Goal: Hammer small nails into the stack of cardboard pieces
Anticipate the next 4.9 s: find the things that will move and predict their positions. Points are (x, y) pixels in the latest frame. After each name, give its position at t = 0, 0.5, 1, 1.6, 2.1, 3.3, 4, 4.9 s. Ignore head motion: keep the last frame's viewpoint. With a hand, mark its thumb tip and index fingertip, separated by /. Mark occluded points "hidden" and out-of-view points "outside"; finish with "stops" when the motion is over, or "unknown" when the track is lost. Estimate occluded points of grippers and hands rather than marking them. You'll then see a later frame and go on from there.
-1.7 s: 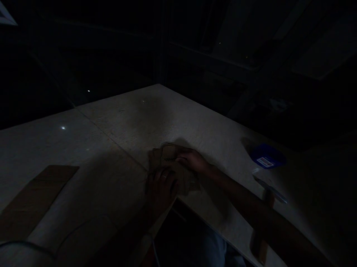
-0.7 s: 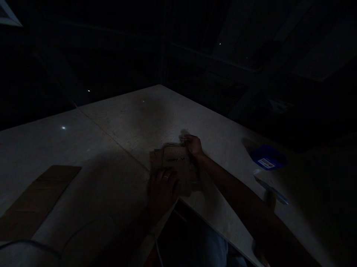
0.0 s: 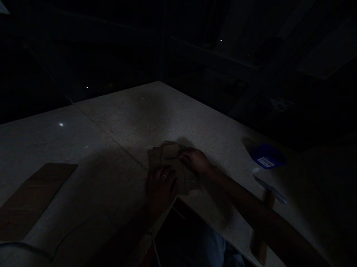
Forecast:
left hand: (176, 179)/(177, 173) (176, 180)/(177, 174) (176, 180)/(177, 173) (177, 180)/(177, 173) (176, 180)/(177, 173) (176, 180)/(177, 173) (176, 180)/(177, 173) (169, 175)/(164, 161)
right hand: (179, 157)/(178, 159) (181, 148)/(177, 146) (182, 136)/(179, 138) (171, 160)/(167, 161) (180, 136)/(181, 137) (170, 149)/(165, 150) (189, 139)/(188, 140) (183, 168)/(184, 162)

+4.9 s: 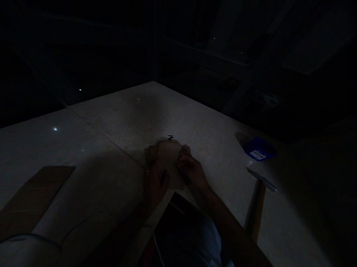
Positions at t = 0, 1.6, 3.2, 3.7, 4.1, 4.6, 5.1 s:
stack of cardboard pieces: (169, 163) (220, 195) (231, 181) (240, 186) stops
wooden-handled hammer: (258, 204) (258, 204) (292, 223) (295, 230) (297, 236) (298, 236) (294, 235)
left hand: (166, 171)/(160, 158) (209, 195)/(193, 165) (221, 185)/(220, 169) (204, 173)/(200, 162) (217, 189)/(213, 169) (211, 179)/(207, 171) (212, 181)/(208, 173)
right hand: (179, 164)/(180, 159) (243, 199)/(238, 193) (292, 223)/(282, 213) unknown

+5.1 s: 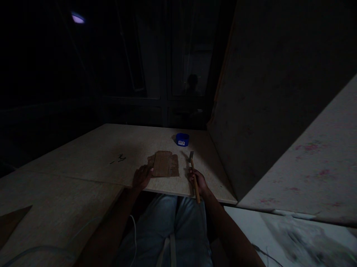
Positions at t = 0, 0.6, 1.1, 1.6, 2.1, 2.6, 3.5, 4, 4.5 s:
left hand: (152, 170)/(151, 168) (151, 171)/(151, 167) (149, 173)/(150, 167) (150, 173)/(150, 168) (153, 174)/(150, 168) (154, 173)/(151, 167) (113, 166)/(112, 165) (123, 158)/(120, 155) (119, 166)/(122, 163)
right hand: (193, 172)/(193, 169) (192, 171)/(192, 169) (191, 170)/(191, 169) (191, 170)/(190, 168) (192, 172)/(194, 169) (192, 169)/(192, 167) (198, 171)/(201, 170) stops

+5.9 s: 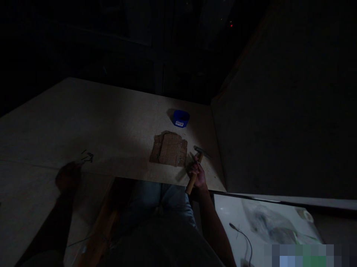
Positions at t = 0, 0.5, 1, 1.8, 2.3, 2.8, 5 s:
wooden-handled hammer: (195, 169) (194, 169) (191, 167) (193, 168) (193, 168) (193, 167) (186, 161)
right hand: (196, 162)/(197, 159) (194, 163)/(194, 160) (191, 161)/(191, 158) (192, 162)/(191, 158) (193, 162)/(192, 158) (193, 161)/(192, 157) (182, 163)/(180, 160)

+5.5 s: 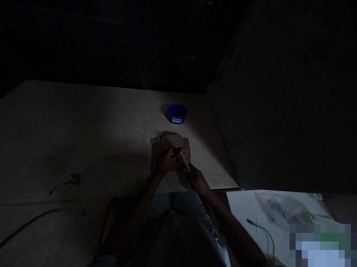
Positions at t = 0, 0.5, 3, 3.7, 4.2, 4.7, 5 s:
wooden-handled hammer: (187, 167) (192, 165) (203, 181) stops
small dark nail: (53, 190) (53, 190) (32, 203) (150, 154) (176, 152) stops
left hand: (176, 156)/(177, 151) (176, 155)/(177, 150) (46, 198)/(51, 195) (149, 152)/(149, 151) (173, 151)/(175, 150) stops
right hand: (185, 170)/(182, 169) (188, 167)/(184, 168) (199, 175)/(197, 174) (202, 173)/(199, 170) (201, 171)/(198, 169) stops

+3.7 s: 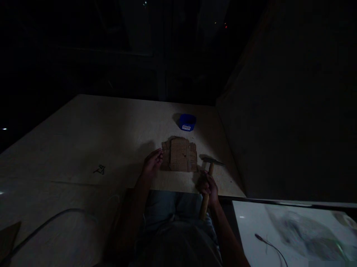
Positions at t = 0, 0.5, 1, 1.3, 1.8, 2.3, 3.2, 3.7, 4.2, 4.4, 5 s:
wooden-handled hammer: (208, 184) (208, 184) (206, 183) (207, 183) (206, 183) (206, 183) (198, 171) (200, 167) (194, 170) (195, 169) hidden
small dark nail: (162, 151) (184, 152) (186, 153) (185, 153) (185, 154) (186, 153) (184, 154) stops
left hand: (160, 151)/(161, 151) (182, 154)/(184, 153) (183, 156)/(185, 155) (182, 156)/(184, 155) (182, 157)/(185, 155) (183, 157)/(184, 153) (183, 157)/(184, 153) (182, 158)/(184, 153) (182, 158)/(183, 151) stops
right hand: (207, 175)/(205, 173) (206, 174)/(204, 172) (204, 174)/(202, 172) (204, 174)/(202, 172) (204, 174)/(203, 172) (203, 174)/(202, 172) (193, 171)/(191, 168) (193, 169)/(192, 165) (189, 169)/(188, 168) (190, 168)/(188, 168) unknown

